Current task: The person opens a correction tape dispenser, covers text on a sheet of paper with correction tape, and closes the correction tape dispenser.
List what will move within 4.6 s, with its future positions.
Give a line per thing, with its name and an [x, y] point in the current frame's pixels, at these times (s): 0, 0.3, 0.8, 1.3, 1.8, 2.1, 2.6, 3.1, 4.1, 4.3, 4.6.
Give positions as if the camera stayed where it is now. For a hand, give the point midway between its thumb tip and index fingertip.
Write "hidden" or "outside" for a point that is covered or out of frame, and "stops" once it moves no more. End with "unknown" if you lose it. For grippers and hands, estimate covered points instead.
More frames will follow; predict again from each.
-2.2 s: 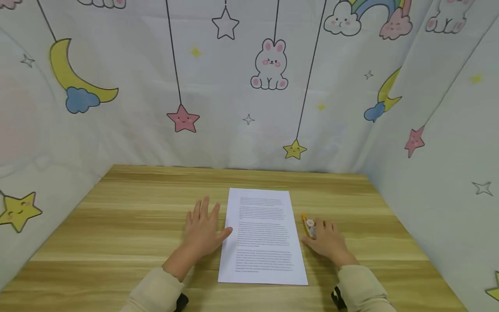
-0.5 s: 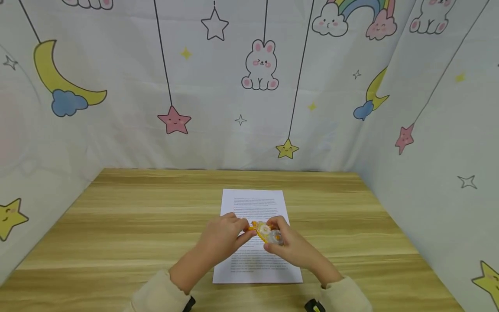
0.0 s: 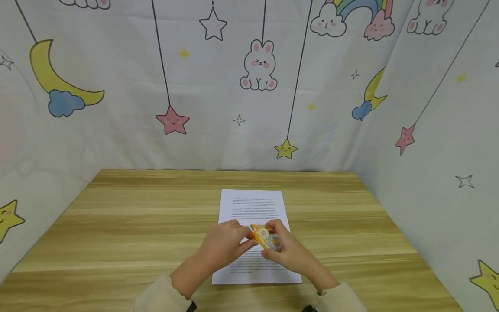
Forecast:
orange and clear correction tape dispenser: [266, 237] [264, 239] [276, 223] [268, 203] [240, 194] [239, 194] [238, 195] [239, 196] [241, 196] [243, 196] [246, 196]
left hand: [249, 240] [249, 242] [239, 233] [246, 233] stops
right hand: [258, 237] [259, 235] [270, 217] [263, 200] [235, 191] [233, 192] [233, 193] [233, 192] [237, 194] stops

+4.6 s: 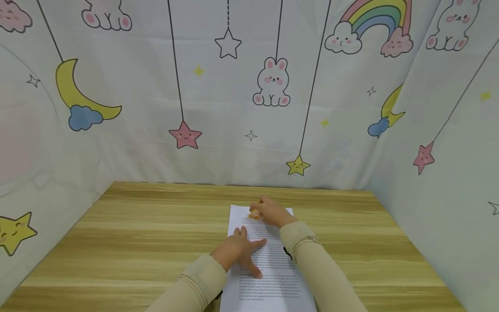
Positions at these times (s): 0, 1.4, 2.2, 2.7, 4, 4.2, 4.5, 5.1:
orange and clear correction tape dispenser: [256, 213] [275, 210] [272, 215] [270, 216] [282, 215] [285, 216] [291, 217] [295, 214]
right hand: [250, 211] [269, 206] [266, 213] [264, 214] [276, 214] [279, 214] [283, 215] [289, 212]

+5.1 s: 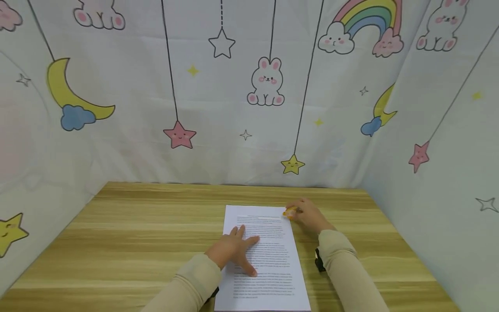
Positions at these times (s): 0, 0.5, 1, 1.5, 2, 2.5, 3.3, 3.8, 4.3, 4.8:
orange and clear correction tape dispenser: [290, 212] [287, 214] [268, 216] [247, 214] [243, 214] [243, 215] [248, 215] [253, 215] [257, 215] [259, 216]
right hand: [284, 211] [281, 212] [262, 213] [241, 212] [237, 212] [238, 213] [242, 212] [248, 213] [251, 213] [254, 213]

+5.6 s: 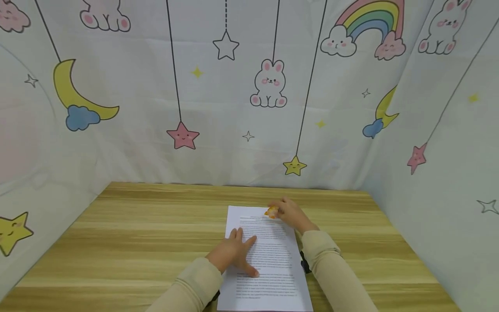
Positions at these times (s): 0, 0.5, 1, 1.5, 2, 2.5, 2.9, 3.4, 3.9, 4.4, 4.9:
orange and clear correction tape dispenser: [273, 211] [275, 216] [273, 217] [273, 216] [275, 217] [279, 217] [287, 218] [289, 218] [290, 212] [269, 215] [261, 217]
right hand: [267, 209] [269, 215] [267, 214] [267, 214] [269, 215] [274, 214] [281, 215] [284, 215] [286, 208] [265, 211] [257, 214]

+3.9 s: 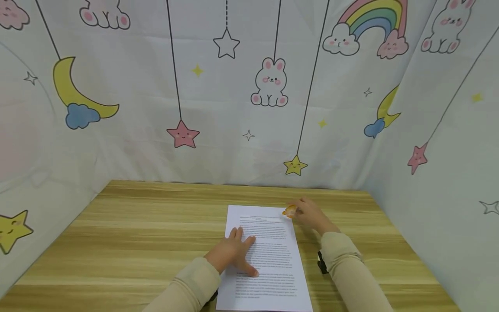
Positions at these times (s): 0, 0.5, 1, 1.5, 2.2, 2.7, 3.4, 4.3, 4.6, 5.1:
orange and clear correction tape dispenser: [290, 211] [270, 215] [261, 216] [260, 217] [262, 218] [265, 218] [273, 218] [279, 219] [284, 212] [281, 218]
right hand: [286, 207] [265, 211] [257, 214] [255, 215] [257, 215] [260, 215] [268, 216] [275, 215] [279, 210] [277, 215]

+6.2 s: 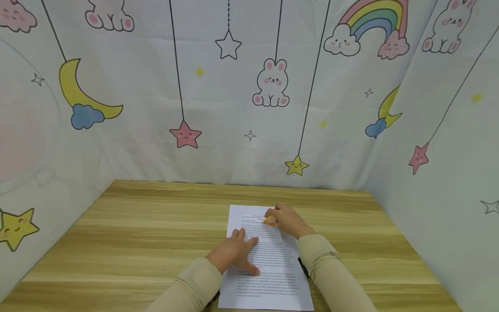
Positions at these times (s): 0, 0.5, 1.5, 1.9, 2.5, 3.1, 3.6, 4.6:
orange and clear correction tape dispenser: [271, 220] [272, 220] [284, 220] [289, 217] [281, 217] [251, 220] stops
left hand: [254, 254] [254, 253] [253, 254] [252, 253] [252, 254] [252, 255] [252, 255] [241, 268]
right hand: [266, 217] [267, 217] [279, 218] [285, 215] [276, 214] [247, 216] stops

